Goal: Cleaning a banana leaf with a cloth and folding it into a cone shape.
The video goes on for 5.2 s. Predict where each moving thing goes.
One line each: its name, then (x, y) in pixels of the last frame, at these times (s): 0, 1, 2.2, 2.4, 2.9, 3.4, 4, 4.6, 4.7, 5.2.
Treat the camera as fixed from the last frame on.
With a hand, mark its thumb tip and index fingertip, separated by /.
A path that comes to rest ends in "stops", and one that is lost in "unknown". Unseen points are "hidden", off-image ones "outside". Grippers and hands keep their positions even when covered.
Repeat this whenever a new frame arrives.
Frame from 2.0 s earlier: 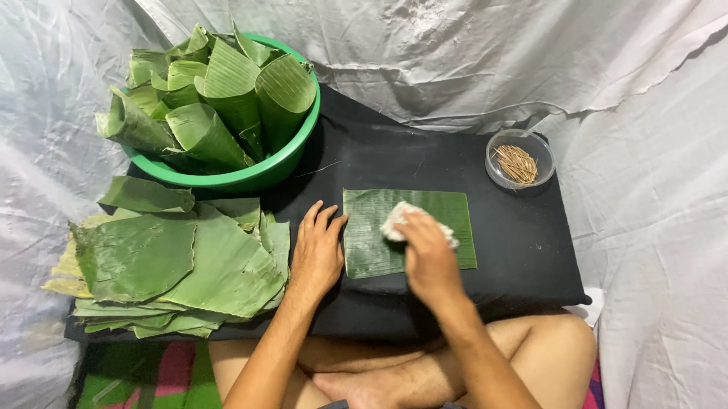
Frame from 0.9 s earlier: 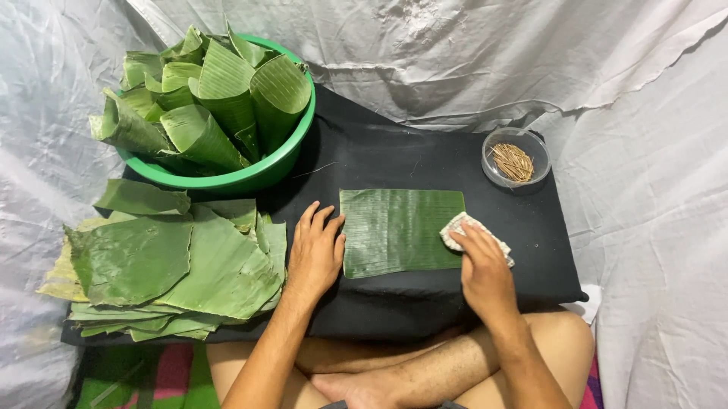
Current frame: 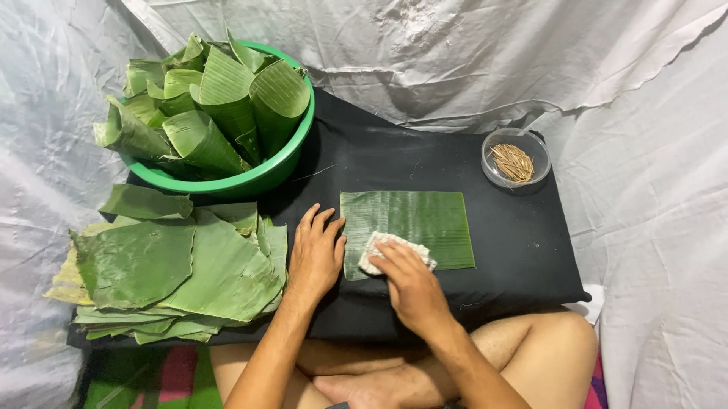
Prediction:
white checkered cloth: (395, 252) (398, 244) (499, 237) (500, 237) (498, 231) (361, 201) (467, 201) (404, 204) (376, 221) (461, 215)
right hand: (392, 274)/(370, 258) (403, 261)/(380, 250) (488, 249)/(479, 228) (488, 249)/(479, 227) (492, 245)/(478, 228) (362, 219)/(344, 202) (459, 217)/(444, 196) (408, 221)/(387, 207) (379, 236)/(358, 222) (454, 234)/(437, 215)

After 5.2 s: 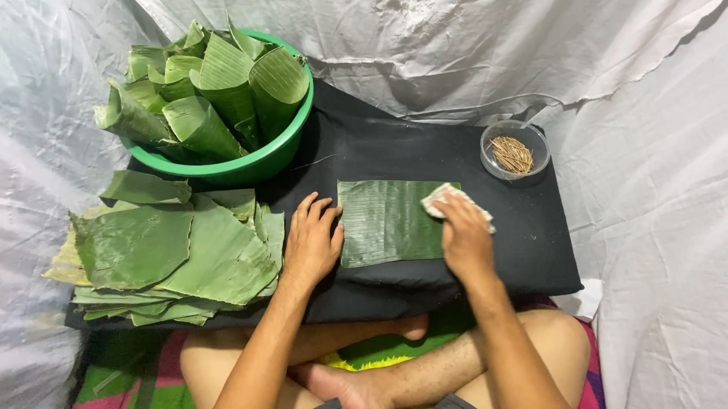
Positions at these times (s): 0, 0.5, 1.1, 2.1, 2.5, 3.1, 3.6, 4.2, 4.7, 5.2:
white checkered cloth: (456, 206) (472, 205) (418, 230) (382, 254) (446, 250) (525, 250) (522, 238) (548, 244) stops
glossy green banana leaf piece: (402, 222) (402, 222) (402, 222) (402, 222) (402, 222) (402, 222) (402, 222) (400, 220) (400, 191) (399, 223)
left hand: (340, 228)/(338, 212) (339, 228)/(338, 212) (338, 229)/(336, 212) (339, 229)/(338, 213) (340, 230)/(338, 213) (340, 231)/(338, 214) (341, 228)/(337, 213) (359, 202)/(356, 181) (340, 166)/(343, 160) (345, 265)/(346, 261)
right hand: (450, 225)/(433, 206) (470, 216)/(452, 200) (412, 248)/(393, 227) (380, 270)/(356, 255) (434, 265)/(414, 247) (510, 254)/(493, 234) (488, 226)/(498, 213) (451, 199)/(451, 181) (462, 162)/(456, 156) (473, 250)/(466, 243)

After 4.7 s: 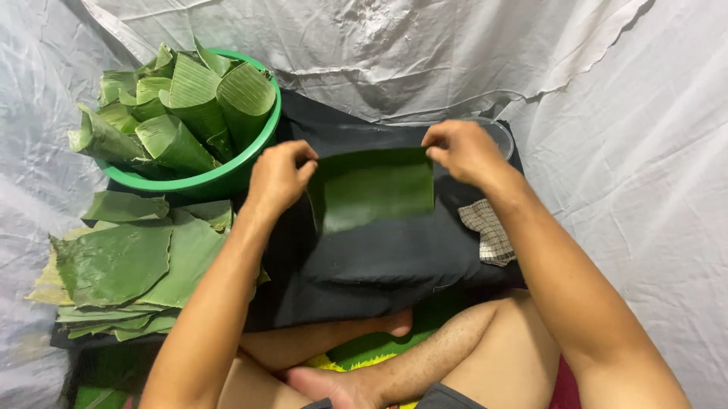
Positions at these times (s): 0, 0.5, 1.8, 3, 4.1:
glossy green banana leaf piece: (372, 189) (373, 220) (381, 243) (378, 243) (389, 249)
left hand: (313, 169)/(315, 163) (325, 266)/(325, 262) (365, 219)/(389, 200) (344, 226)/(353, 222) (352, 244)/(354, 222)
right hand: (432, 155)/(426, 151) (449, 241)/(442, 234) (433, 167)/(424, 193) (402, 232)/(393, 227) (404, 244)/(397, 226)

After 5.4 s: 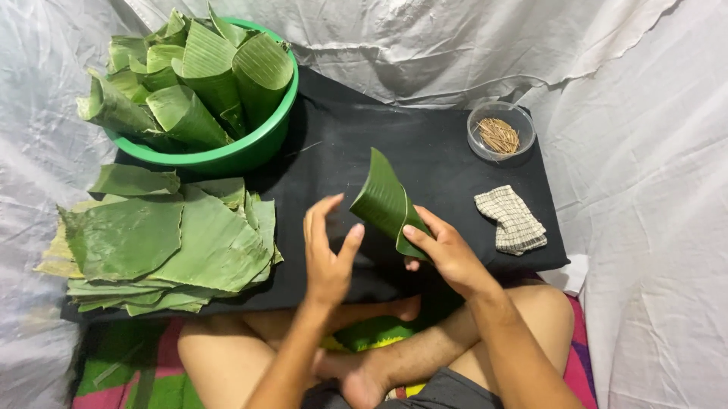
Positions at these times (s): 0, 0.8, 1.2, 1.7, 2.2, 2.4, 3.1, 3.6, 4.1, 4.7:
glossy green banana leaf piece: (390, 211) (380, 225) (397, 223) (432, 184) (445, 161) (443, 158) stops
left hand: (363, 226)/(353, 205) (399, 240)/(385, 233) (414, 239)/(398, 229) (449, 194)/(433, 185) (461, 168)/(447, 163) stops
right hand: (403, 227)/(395, 207) (390, 250)/(383, 224) (415, 247)/(412, 226) (490, 210)/(487, 199) (527, 166)/(527, 161) (509, 145)/(508, 144) (495, 143)/(494, 147) (487, 146)/(482, 147) (496, 132)/(491, 136) (490, 136)/(492, 144)

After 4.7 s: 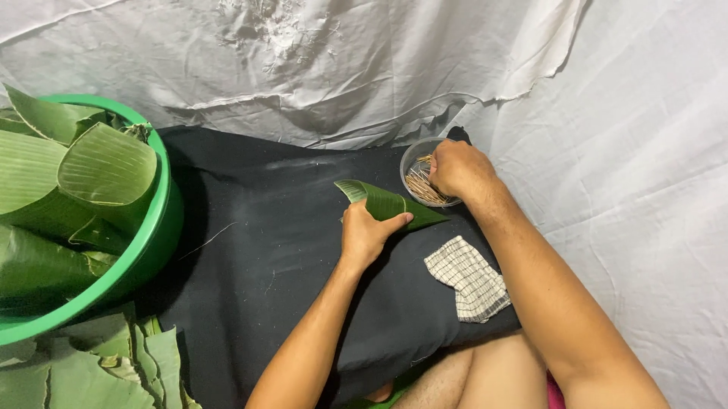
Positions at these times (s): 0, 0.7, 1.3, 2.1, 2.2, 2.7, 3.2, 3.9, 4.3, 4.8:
glossy green banana leaf piece: (386, 204) (384, 207) (345, 247) (273, 302) (277, 303) (274, 301) (275, 297) (275, 299) (274, 300) (281, 298)
small wooden toothpick: hidden (438, 185) (393, 251) (321, 308) (318, 310) (326, 309) (323, 309) hidden hidden hidden
left hand: (407, 221)/(393, 209) (406, 224)/(391, 210) (370, 259)/(354, 247) (309, 310)/(294, 293) (309, 310)/(295, 294) (309, 308)/(296, 291) (308, 307)/(295, 290) (307, 309)/(297, 292) (308, 308)/(298, 291) (299, 303)/(291, 286)
right hand: (437, 171)/(441, 178) (443, 185)/(437, 163) (400, 248)/(402, 235) (329, 308)/(328, 308) (327, 310)/(326, 311) (336, 312)/(332, 310) (336, 312)/(333, 313) (336, 312)/(327, 308) (329, 317)/(323, 318) (339, 301)/(334, 288)

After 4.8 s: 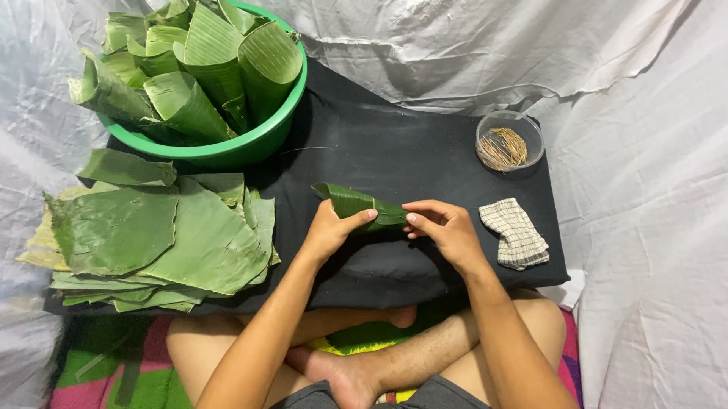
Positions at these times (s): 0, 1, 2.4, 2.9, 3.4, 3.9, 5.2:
glossy green banana leaf piece: (361, 208) (396, 181) (381, 177) (386, 177) (386, 182) (384, 185) (405, 188)
left hand: (375, 215)/(366, 206) (374, 204)/(369, 186) (376, 213)/(366, 201) (379, 216)/(370, 205) (381, 221)/(371, 189) (381, 220)/(371, 190) (363, 198)/(359, 184)
right hand: (410, 219)/(407, 208) (400, 210)/(401, 204) (392, 212)/(400, 199) (390, 217)/(395, 203) (390, 217)/(395, 211) (394, 216)/(394, 206) (411, 204)/(425, 186)

